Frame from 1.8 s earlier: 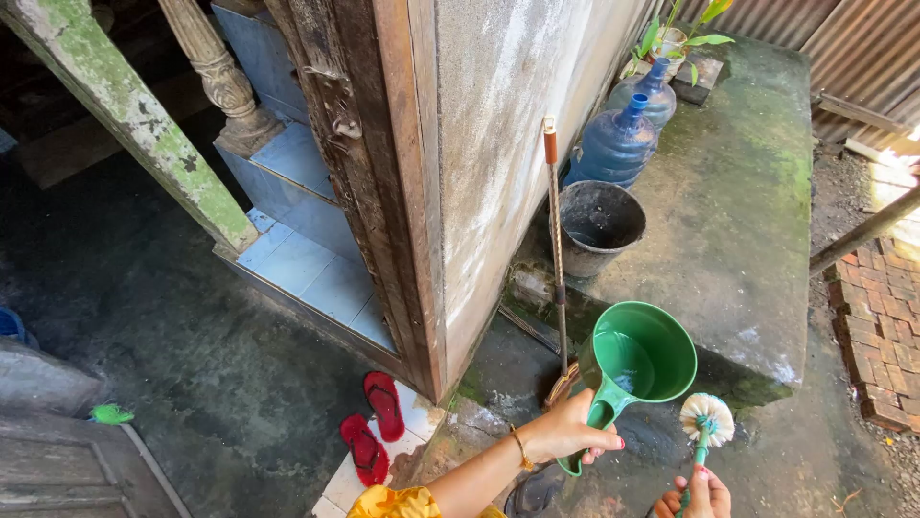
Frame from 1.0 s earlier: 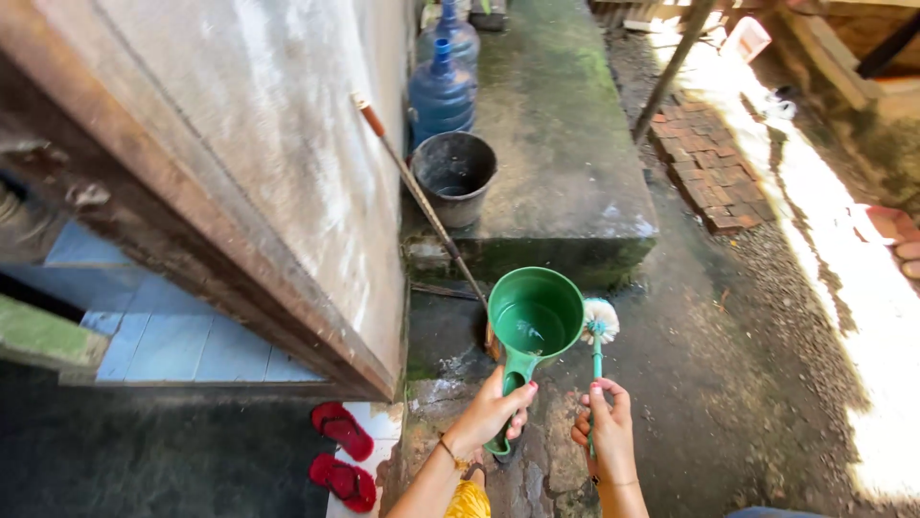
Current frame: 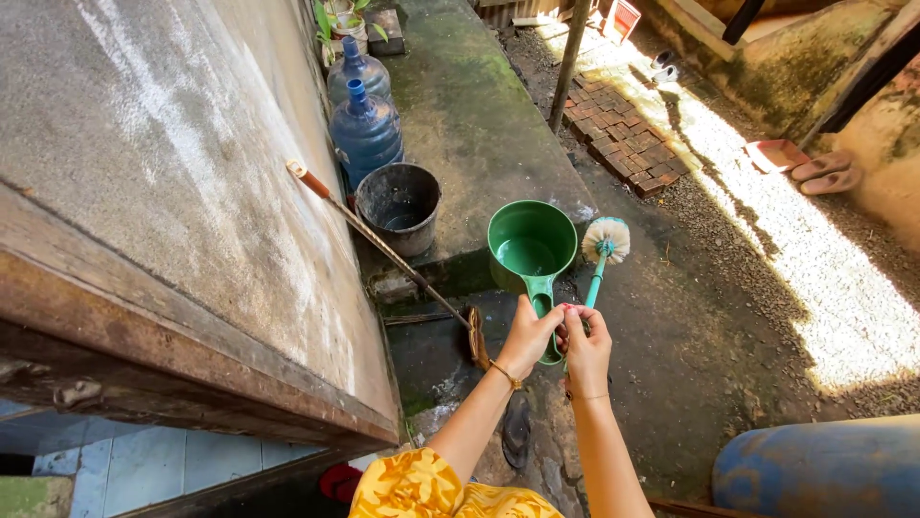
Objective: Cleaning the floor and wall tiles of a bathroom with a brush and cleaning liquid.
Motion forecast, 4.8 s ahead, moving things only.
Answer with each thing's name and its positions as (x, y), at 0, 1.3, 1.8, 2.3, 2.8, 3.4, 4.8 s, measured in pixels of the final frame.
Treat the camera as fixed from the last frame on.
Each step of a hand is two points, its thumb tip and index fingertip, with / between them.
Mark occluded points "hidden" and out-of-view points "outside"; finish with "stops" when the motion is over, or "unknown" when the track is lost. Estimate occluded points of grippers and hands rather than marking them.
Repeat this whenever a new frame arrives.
green plastic water dipper: (532, 250) (495, 303) (485, 283) (509, 289) (533, 295) (545, 299) (608, 330)
teal toilet brush with white bristles: (598, 272) (565, 321) (558, 301) (581, 315) (597, 333) (606, 344) (673, 398)
left hand: (563, 304)/(547, 304) (536, 357)/(517, 358) (529, 338)/(508, 343) (546, 349)/(526, 348) (562, 358)/(558, 368) (570, 367)/(556, 362) (597, 410)/(586, 400)
right hand: (573, 310)/(569, 313) (546, 352)/(545, 353) (543, 319)/(543, 325) (562, 333)/(563, 337) (574, 355)/(574, 356) (580, 367)/(578, 372) (602, 418)/(597, 418)

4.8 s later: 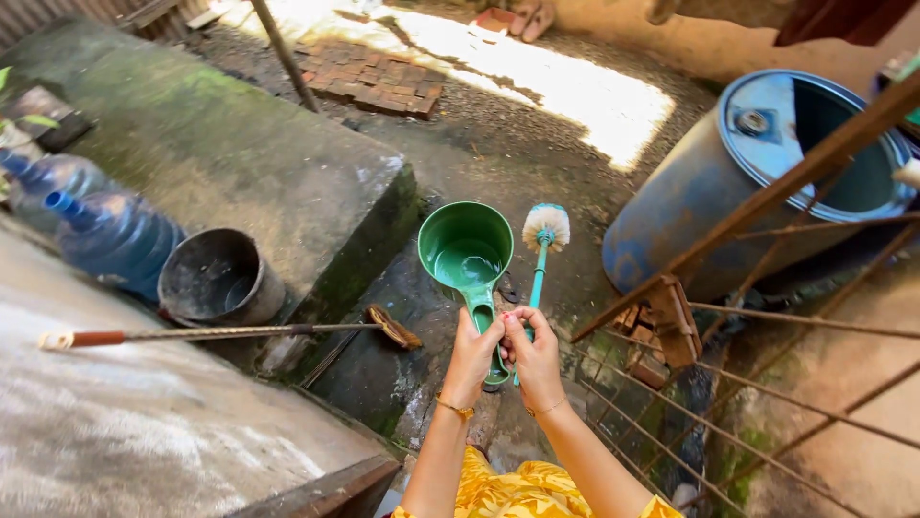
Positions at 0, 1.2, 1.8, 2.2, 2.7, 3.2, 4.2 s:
green plastic water dipper: (467, 253) (447, 231) (440, 224) (440, 227) (431, 226) (418, 236) (518, 96)
teal toilet brush with white bristles: (540, 263) (503, 251) (503, 248) (505, 251) (495, 247) (546, 242) (610, 131)
left hand: (503, 315)/(492, 314) (462, 296)/(456, 292) (460, 290)/(453, 286) (461, 294)/(453, 291) (453, 289)/(446, 288) (432, 293)/(427, 296) (533, 135)/(526, 136)
right hand: (510, 318)/(508, 321) (467, 297)/(466, 301) (466, 293)/(463, 298) (468, 297)/(465, 299) (468, 290)/(463, 296) (524, 280)/(530, 277) (599, 162)/(607, 159)

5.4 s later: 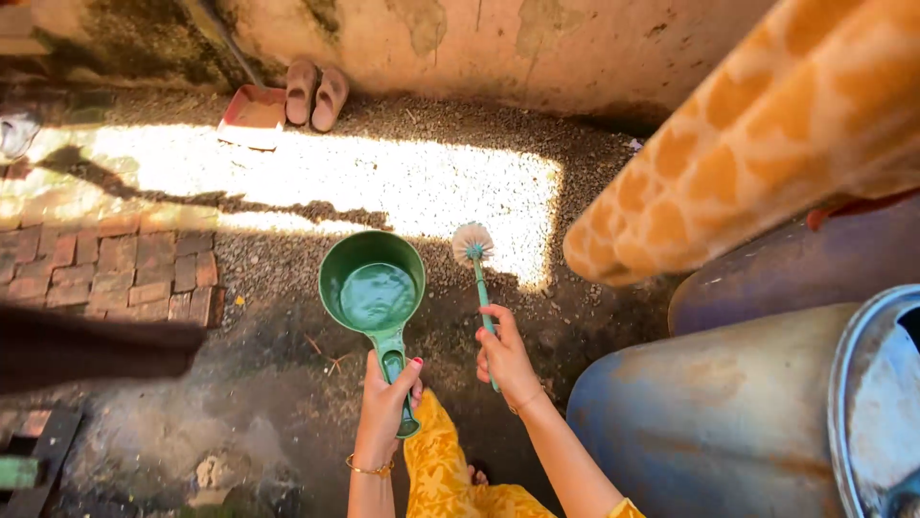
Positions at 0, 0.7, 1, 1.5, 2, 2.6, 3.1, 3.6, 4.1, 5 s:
green plastic water dipper: (374, 289) (437, 83) (554, 48) (727, 27) (848, 29) outside outside outside outside outside
teal toilet brush with white bristles: (479, 279) (611, 97) (732, 120) (815, 124) outside outside outside outside outside outside
left hand: (415, 361)/(403, 360) (456, 138)/(446, 137) (552, 105)/(548, 98) (701, 57)/(698, 62) (821, 55)/(815, 56) outside outside outside outside outside
right hand: (480, 333)/(481, 312) (611, 133)/(609, 122) (727, 153)/(735, 146) (788, 134)/(796, 141) (912, 89)/(915, 99) outside outside outside outside outside

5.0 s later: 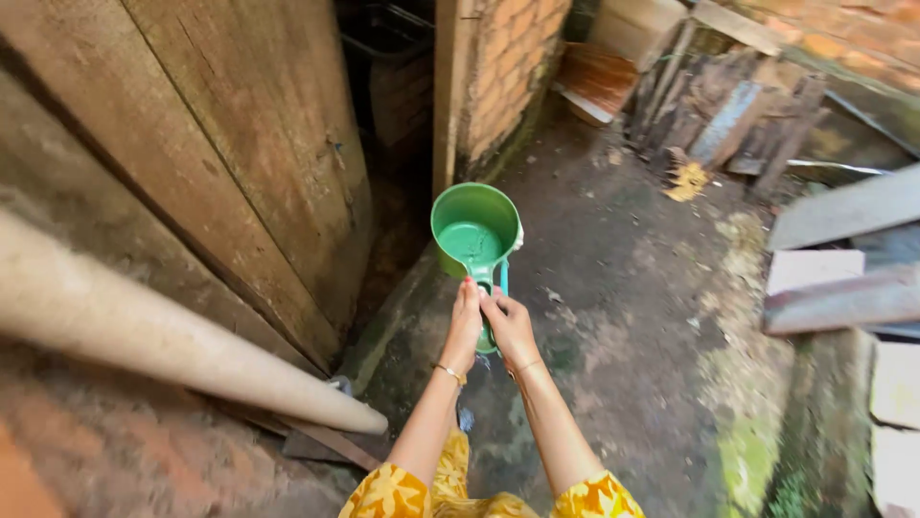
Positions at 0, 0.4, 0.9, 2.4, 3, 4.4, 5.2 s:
green plastic water dipper: (476, 233) (402, 118) (373, 29) outside outside outside outside
teal toilet brush with white bristles: (506, 270) (438, 129) (401, 36) outside outside outside outside
wooden plank door: (237, 151) (237, 151) (199, 73) hidden hidden hidden hidden
left hand: (468, 283)/(485, 280) (409, 151)/(415, 166) (309, 45)/(309, 35) (276, 64)/(271, 61) (215, 7)/(208, 5) outside outside
right hand: (485, 298)/(478, 303) (416, 169)/(414, 173) (376, 56)/(382, 68) outside/(296, 3) outside outside outside

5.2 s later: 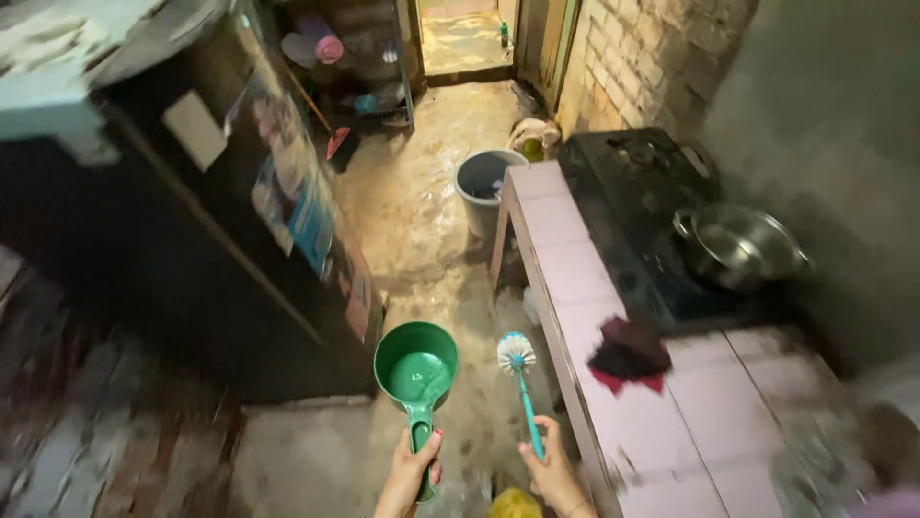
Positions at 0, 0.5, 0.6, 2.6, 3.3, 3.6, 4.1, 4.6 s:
green plastic water dipper: (417, 370) (395, 189) (391, 177) outside outside outside outside outside
teal toilet brush with white bristles: (523, 387) (473, 199) (465, 184) outside outside outside outside outside
left hand: (438, 435)/(433, 438) (413, 227)/(410, 233) (407, 210)/(404, 216) outside outside outside outside outside
right hand: (520, 448)/(534, 422) (474, 232)/(478, 224) (465, 215)/(469, 208) outside outside outside outside outside

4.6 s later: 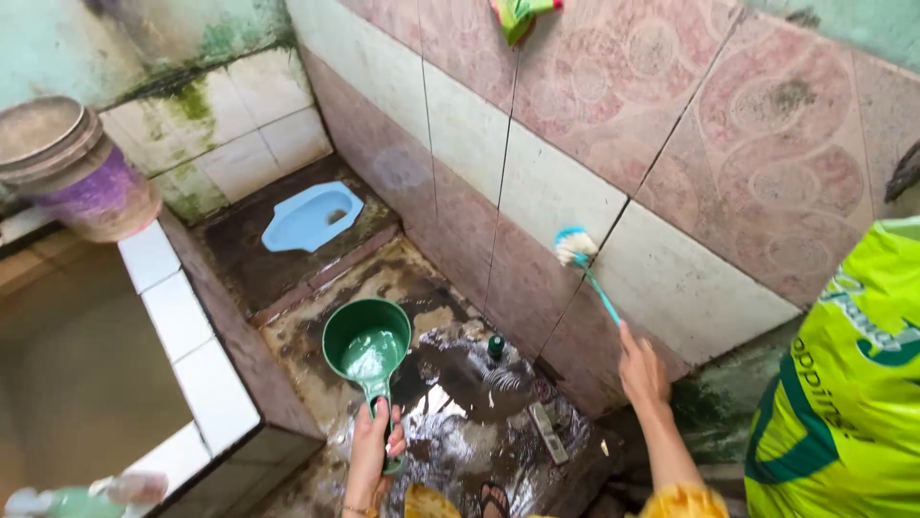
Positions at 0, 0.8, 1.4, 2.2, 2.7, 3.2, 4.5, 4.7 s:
green plastic water dipper: (367, 345) (350, 214) (380, 203) (369, 206) (375, 200) (448, 131) (285, 183) (281, 155)
teal toilet brush with white bristles: (594, 282) (653, 262) (624, 311) (632, 288) (565, 225) (511, 213) (448, 123) (431, 65)
left hand: (380, 401)/(386, 406) (348, 261)/(348, 259) (372, 248)/(371, 247) (373, 249)/(372, 248) (389, 237)/(386, 235) (468, 165)/(460, 160) (297, 221)/(295, 217) (287, 196)/(287, 194)
right hand: (627, 344)/(623, 318) (611, 338)/(628, 317) (605, 385)/(613, 367) (634, 367)/(642, 342) (588, 302)/(588, 276) (535, 257)/(535, 248) (474, 167)/(475, 155) (453, 130)/(451, 111)

